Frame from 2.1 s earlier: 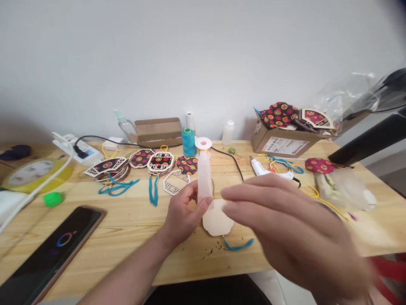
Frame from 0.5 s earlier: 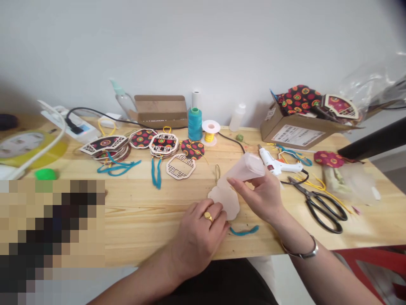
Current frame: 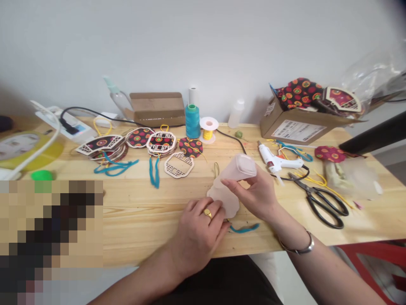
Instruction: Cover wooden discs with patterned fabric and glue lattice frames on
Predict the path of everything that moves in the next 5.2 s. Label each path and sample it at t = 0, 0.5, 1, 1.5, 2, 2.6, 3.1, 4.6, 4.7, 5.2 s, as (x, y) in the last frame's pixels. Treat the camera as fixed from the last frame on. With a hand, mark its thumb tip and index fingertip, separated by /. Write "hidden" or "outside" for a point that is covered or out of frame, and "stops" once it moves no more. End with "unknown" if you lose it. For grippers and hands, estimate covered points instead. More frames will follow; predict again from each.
translucent glue squeeze bottle: (235, 172) (236, 172) (247, 168) (255, 170) (267, 178) (267, 186) (272, 199) (234, 182) (233, 182) (238, 180)
left hand: (227, 220)/(226, 211) (226, 222)/(228, 212) (226, 222)/(228, 211) (226, 221)/(228, 211) (214, 219)/(221, 211) (215, 216)/(217, 210) (214, 216)/(217, 209) (206, 215)/(212, 213) stops
right hand: (224, 180)/(230, 173) (226, 180)/(232, 173) (233, 177)/(241, 171) (242, 178)/(248, 173) (252, 183)/(257, 182) (252, 192)/(260, 193) (257, 207)/(263, 206) (221, 189)/(228, 184) stops

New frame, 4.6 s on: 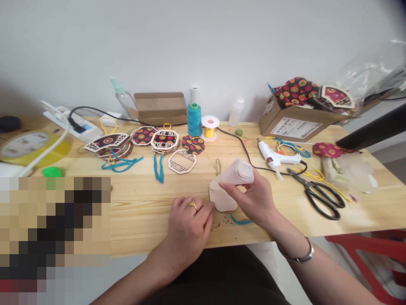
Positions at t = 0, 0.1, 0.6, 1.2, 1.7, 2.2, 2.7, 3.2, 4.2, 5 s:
translucent glue squeeze bottle: (235, 175) (235, 175) (238, 173) (239, 184) (240, 192) (246, 193) (247, 197) (251, 202) (272, 201) (270, 198)
left hand: (209, 207)/(214, 205) (209, 208)/(214, 205) (208, 207)/(213, 204) (203, 204)/(207, 196) (203, 204)/(207, 196) (204, 204)/(209, 197) (207, 206)/(212, 206) stops
right hand: (223, 182)/(230, 177) (223, 181)/(230, 176) (225, 181)/(232, 177) (226, 192)/(233, 185) (227, 201)/(232, 194) (233, 201)/(238, 192) (234, 207)/(239, 196) (236, 212)/(241, 201) (257, 208)/(265, 205) (256, 204)/(264, 201)

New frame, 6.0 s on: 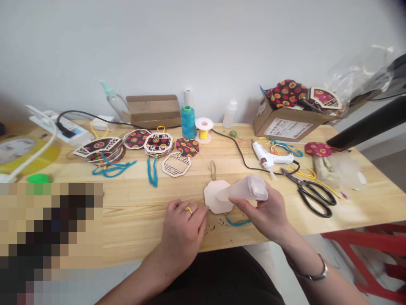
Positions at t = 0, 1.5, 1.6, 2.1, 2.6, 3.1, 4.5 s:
translucent glue squeeze bottle: (245, 189) (260, 160) (260, 154) (252, 131) (238, 116) (244, 114) (247, 114)
octagonal wooden lattice frame: (176, 164) (176, 164) (176, 164) (179, 163) (178, 164) (181, 165) (200, 162)
left hand: (202, 210)/(210, 210) (189, 178)/(187, 168) (188, 173)/(183, 166) (190, 171)/(176, 168) (187, 171)/(174, 168) (187, 169)/(175, 165) (171, 153)/(172, 142)
right hand: (233, 196)/(240, 191) (260, 147)/(259, 139) (260, 141)/(262, 131) (255, 124)/(253, 114) (246, 117)/(242, 117) (238, 124)/(242, 121) (203, 145)/(203, 152)

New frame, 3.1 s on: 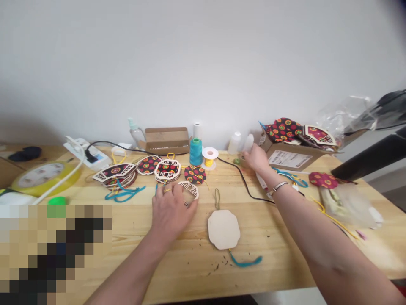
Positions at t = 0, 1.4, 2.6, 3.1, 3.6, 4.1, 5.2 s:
octagonal wooden lattice frame: (187, 191) (206, 190) (212, 193) (224, 211) (227, 222) (231, 212) (227, 179)
black and red patterned fabric piece: (195, 175) (195, 175) (195, 175) (195, 175) (195, 175) (195, 175) (199, 182)
left hand: (193, 197)/(182, 192) (181, 183)/(182, 171) (199, 190)/(200, 190) (211, 205)/(212, 204) (215, 214)/(215, 213) (204, 202)/(205, 202) (200, 192)/(202, 194)
right hand: (242, 152)/(246, 150) (210, 175)/(210, 182) (218, 188)/(220, 190) (233, 201)/(234, 200) (235, 212)/(236, 213) (241, 201)/(242, 202) (235, 175)/(238, 176)

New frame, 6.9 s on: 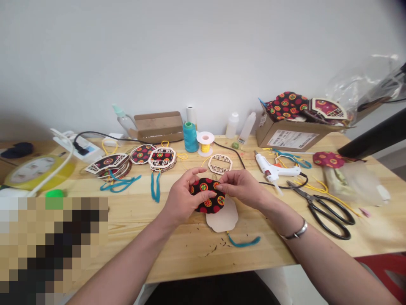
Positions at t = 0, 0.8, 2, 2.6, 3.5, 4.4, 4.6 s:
black and red patterned fabric piece: (209, 195) (229, 181) (221, 198) (224, 211) stops
left hand: (216, 192)/(206, 171) (180, 167)/(179, 182) (211, 197)/(209, 198) (214, 212)/(208, 216) (211, 211)/(208, 215) stops
right hand: (215, 188)/(220, 190) (232, 174)/(236, 177) (231, 195)/(238, 196) (233, 206)/(243, 209) stops

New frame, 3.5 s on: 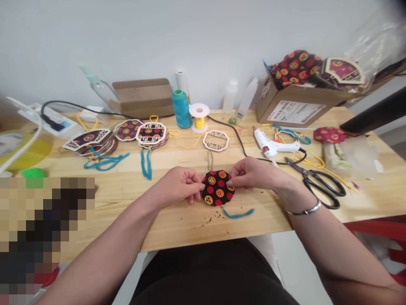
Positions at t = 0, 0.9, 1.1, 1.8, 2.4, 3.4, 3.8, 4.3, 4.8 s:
left hand: (204, 187)/(201, 191) (205, 185)/(201, 189) (206, 186)/(201, 188) (205, 186)/(199, 184) (211, 184)/(210, 176) (211, 184)/(211, 178) (209, 193)/(211, 183) (209, 192)/(211, 181) (212, 194)/(213, 186)
right hand: (227, 184)/(238, 187) (227, 184)/(238, 188) (227, 184)/(237, 188) (224, 188)/(236, 186) (231, 177)/(228, 171) (236, 161)/(229, 153) (225, 170)/(220, 164) (226, 172)/(217, 164) (234, 177)/(223, 176)

